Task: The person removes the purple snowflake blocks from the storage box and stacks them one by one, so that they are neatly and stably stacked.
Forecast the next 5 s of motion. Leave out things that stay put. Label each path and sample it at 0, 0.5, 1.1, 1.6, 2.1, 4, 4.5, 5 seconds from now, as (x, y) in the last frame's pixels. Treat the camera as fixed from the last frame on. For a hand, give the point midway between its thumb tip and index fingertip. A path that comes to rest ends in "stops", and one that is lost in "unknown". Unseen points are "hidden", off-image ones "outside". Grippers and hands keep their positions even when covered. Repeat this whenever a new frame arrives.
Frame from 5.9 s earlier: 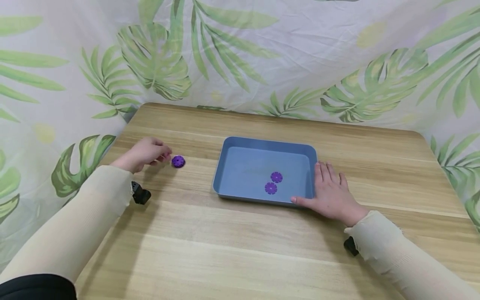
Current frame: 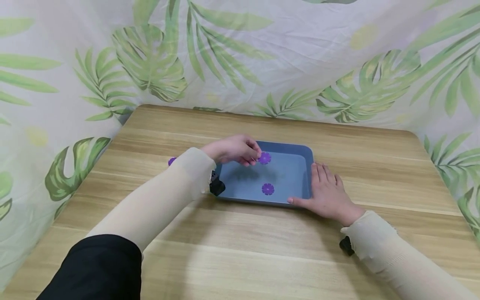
purple snowflake block: hidden hidden (214, 139) (192, 138) (178, 147) (175, 161) stops

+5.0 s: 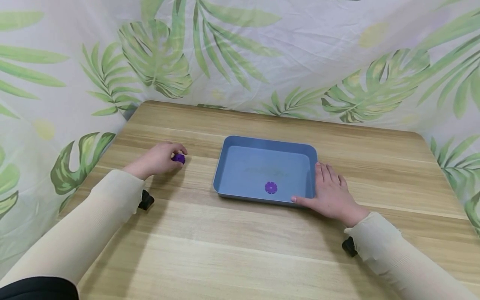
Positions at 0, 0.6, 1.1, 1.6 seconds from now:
left hand: (173, 160) (172, 160) (171, 159) (168, 143)

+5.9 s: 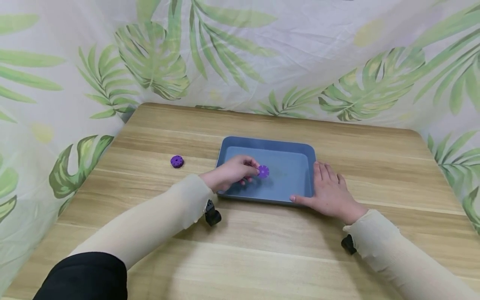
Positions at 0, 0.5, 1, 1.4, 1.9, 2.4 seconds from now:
purple snowflake block: hidden hidden hidden (210, 144) (200, 143) (185, 143)

